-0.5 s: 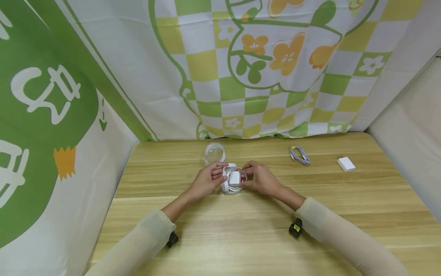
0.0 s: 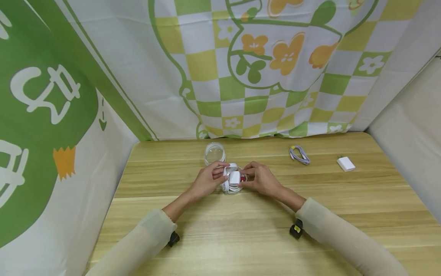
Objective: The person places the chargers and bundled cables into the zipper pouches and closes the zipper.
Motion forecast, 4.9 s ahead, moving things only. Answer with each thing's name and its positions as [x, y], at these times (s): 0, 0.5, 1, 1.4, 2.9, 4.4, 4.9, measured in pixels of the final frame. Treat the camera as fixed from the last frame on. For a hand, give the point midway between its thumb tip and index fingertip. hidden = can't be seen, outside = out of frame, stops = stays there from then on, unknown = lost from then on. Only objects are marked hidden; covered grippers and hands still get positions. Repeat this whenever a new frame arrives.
right hand: [233, 177] [233, 177] [235, 176] [239, 173] [235, 168] [237, 168] [237, 164]

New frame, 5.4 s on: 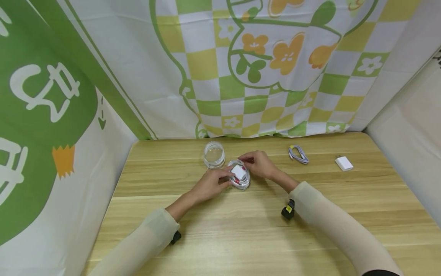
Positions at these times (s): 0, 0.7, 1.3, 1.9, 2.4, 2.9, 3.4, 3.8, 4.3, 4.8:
right hand: [235, 161] [237, 165] [239, 167] [237, 167] [237, 166] [237, 167] [242, 169] [245, 173] [245, 181] [242, 185]

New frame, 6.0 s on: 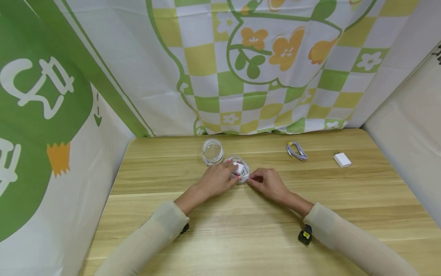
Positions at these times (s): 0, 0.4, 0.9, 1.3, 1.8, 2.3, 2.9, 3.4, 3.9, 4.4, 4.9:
right hand: [241, 180] [243, 179] [242, 180] [244, 180] [246, 177] [246, 171] [245, 168] [246, 168] [246, 170] [243, 174] [242, 177]

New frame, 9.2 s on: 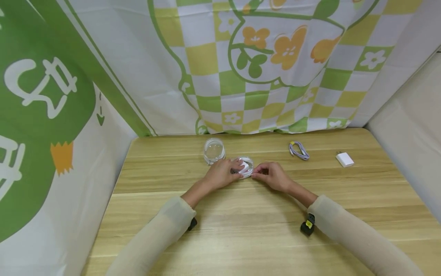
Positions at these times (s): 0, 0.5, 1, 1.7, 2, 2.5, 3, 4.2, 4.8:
right hand: [246, 175] [249, 172] [251, 168] [250, 164] [250, 163] [250, 164] [251, 168] [246, 177] [248, 175]

